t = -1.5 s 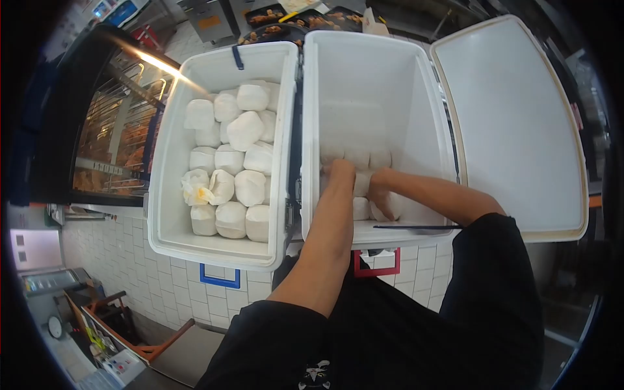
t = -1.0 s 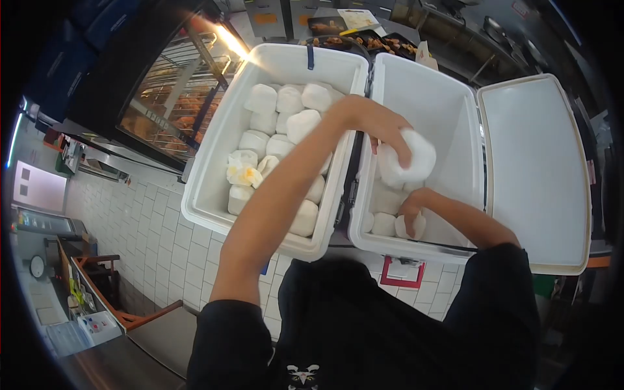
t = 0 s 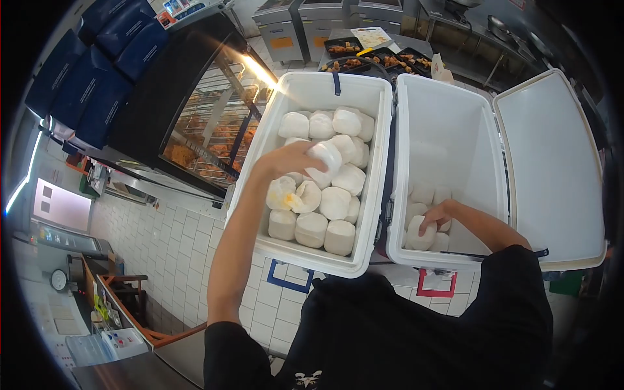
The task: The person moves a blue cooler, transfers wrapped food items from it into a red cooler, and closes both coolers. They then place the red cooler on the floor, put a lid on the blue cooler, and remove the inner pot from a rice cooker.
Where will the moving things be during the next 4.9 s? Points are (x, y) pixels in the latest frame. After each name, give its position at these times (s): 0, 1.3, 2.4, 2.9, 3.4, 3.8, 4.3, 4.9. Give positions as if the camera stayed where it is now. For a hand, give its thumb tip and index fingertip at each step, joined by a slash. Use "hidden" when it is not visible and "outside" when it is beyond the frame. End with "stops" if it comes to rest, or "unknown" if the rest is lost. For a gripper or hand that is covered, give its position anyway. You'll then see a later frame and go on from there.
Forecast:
handful of white wrapped food packets: (322, 160) (296, 152) (296, 152) (296, 152) (296, 152) (296, 152) (296, 152) hidden
handful of white wrapped food packets: (421, 233) (339, 153) (312, 166) stops
handful of white wrapped food packets: (446, 196) (446, 196) (446, 196) (446, 196) (443, 199) (448, 204) (440, 221) (442, 226)
handful of white wrapped food packets: (423, 191) (423, 191) (423, 191) (423, 191) (414, 192) (420, 191) (419, 215) (430, 211)
left hand: (321, 165)/(314, 148) (303, 144)/(304, 141) (312, 193)/(305, 189) (418, 164)/(412, 161) (409, 187)/(408, 177) (424, 191)/(425, 173) (430, 212)/(418, 193) (435, 218)/(421, 194)
right hand: (420, 237)/(415, 234) (343, 150)/(332, 150) (309, 109)/(313, 87) (446, 153)/(447, 147) (447, 207)/(444, 192) (454, 210)/(450, 202) (440, 229)/(438, 218) (438, 230)/(440, 220)

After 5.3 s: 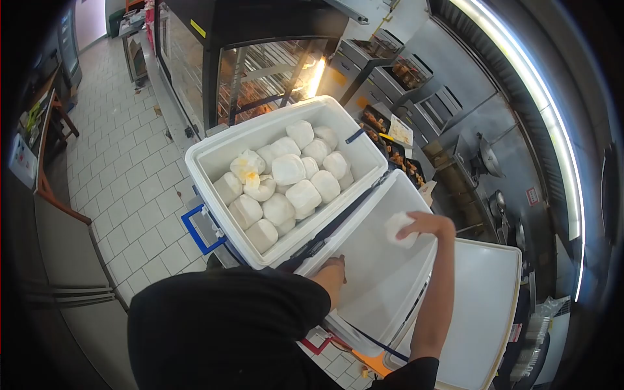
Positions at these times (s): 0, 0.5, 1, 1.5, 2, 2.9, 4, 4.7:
handful of white wrapped food packets: (401, 229) (356, 163) (311, 189) (344, 157) (354, 169) (354, 169) (354, 169) hidden
handful of white wrapped food packets: (348, 279) (360, 282) (253, 162) (312, 141) (304, 145) stops
handful of white wrapped food packets: hidden hidden (320, 292) (320, 292) (320, 292) (323, 279) hidden (356, 157)
left hand: (343, 287)/(344, 267) (364, 289)/(369, 281) (272, 166)/(283, 154) (326, 135)/(323, 119) (242, 233)/(255, 225) (218, 229)/(222, 222) (200, 222)/(205, 219) (210, 206)/(215, 205)
right hand: (398, 239)/(403, 223) (364, 169)/(349, 143) (318, 193)/(309, 174) (345, 155)/(358, 148) (360, 287)/(357, 274) (315, 287)/(324, 282) (309, 287)/(303, 277) (364, 173)/(380, 163)

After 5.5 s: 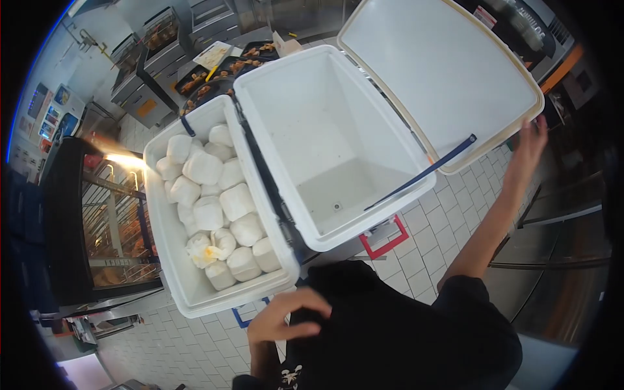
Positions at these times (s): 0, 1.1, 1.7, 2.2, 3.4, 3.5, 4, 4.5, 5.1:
red cooler with hinged lid: (333, 146) (336, 171) (338, 163) (345, 158) (323, 146) (330, 150) (363, 168) (497, 238) (487, 314)
left hand: (318, 330)/(325, 308) (264, 349)/(255, 345) (337, 337)/(336, 333) (236, 169)/(235, 167) (304, 41)/(292, 46) (308, 44)/(295, 45) (317, 50)/(310, 68) (429, 90)/(400, 94) (419, 274)/(419, 264)
right hand: (524, 118)/(539, 117) (424, 231)/(439, 213) (408, 243)/(394, 242) (396, 233)/(383, 235) (416, 200)/(414, 199) (431, 200)/(424, 198) (499, 242)/(482, 232) unknown

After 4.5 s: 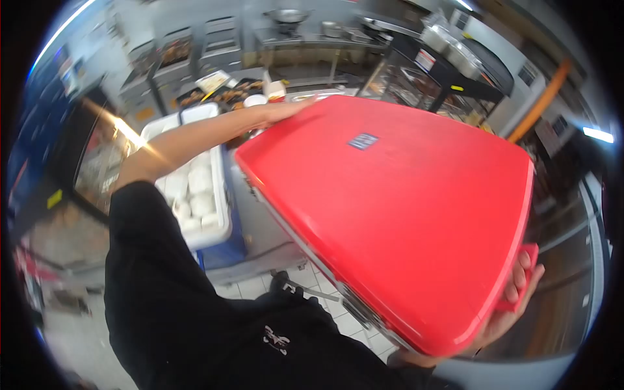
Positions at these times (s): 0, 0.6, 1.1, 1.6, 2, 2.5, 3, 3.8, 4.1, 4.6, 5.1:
red cooler with hinged lid: (395, 210) (417, 323) (297, 350) (230, 326) (199, 317) (191, 318) stops
blue cooler lid: hidden (281, 252) (281, 252) (281, 252) (281, 252) (281, 252) (281, 252) (273, 259) (268, 295) (324, 354) (258, 162)
left hand: (321, 95)/(320, 110) (337, 267)/(346, 269) (237, 332)/(246, 337) (193, 321)/(195, 328) (164, 311)/(162, 316) (212, 315)/(197, 316) (212, 315)/(197, 316) (209, 323)/(199, 322) (219, 348)/(217, 348) (206, 344)/(206, 342) (171, 295)/(176, 293)
right hand: (539, 265)/(527, 261) (532, 319)/(520, 326) (365, 339)/(366, 353) (256, 324)/(260, 315) (228, 318)/(232, 316) (266, 280)/(270, 280) (274, 256)/(287, 262) (272, 264)/(275, 260) (282, 302)/(285, 298) outside (351, 277)/(355, 244)

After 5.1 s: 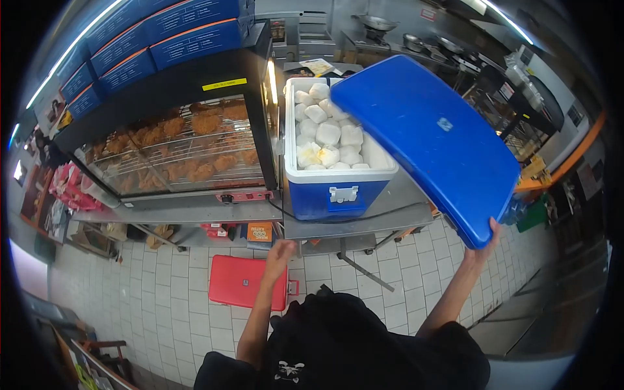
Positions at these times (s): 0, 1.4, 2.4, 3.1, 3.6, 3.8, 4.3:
left hand: (291, 247)/(293, 246) (203, 384)/(211, 373) (101, 350)/(106, 348) (48, 318)/(49, 317) unknown
right hand: (493, 220)/(487, 206) (256, 285)/(259, 283) (103, 315)/(106, 314) (70, 284)/(73, 284) (42, 297)/(44, 297) unknown

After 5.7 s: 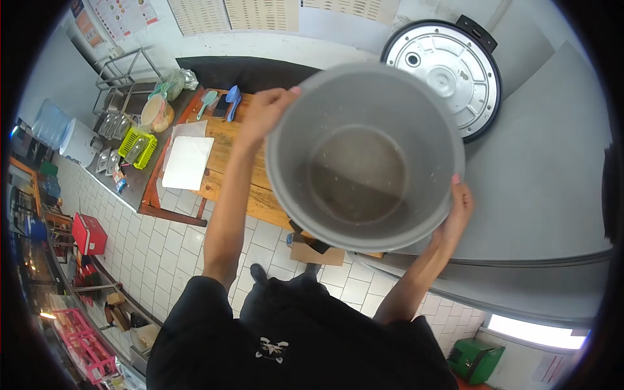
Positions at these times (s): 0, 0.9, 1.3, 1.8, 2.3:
gray rice cooker inner pot: (364, 156) (103, 276) (66, 252) (45, 228) (38, 196)
left hand: (296, 92)/(294, 111) (142, 263)/(157, 259) (94, 248)/(101, 245) (44, 218)/(46, 210) (36, 192)/(39, 185)
right hand: (453, 174)/(446, 186) (88, 253)/(91, 247) (59, 237)/(61, 231) (42, 225)/(43, 220) (37, 187)/(39, 184)

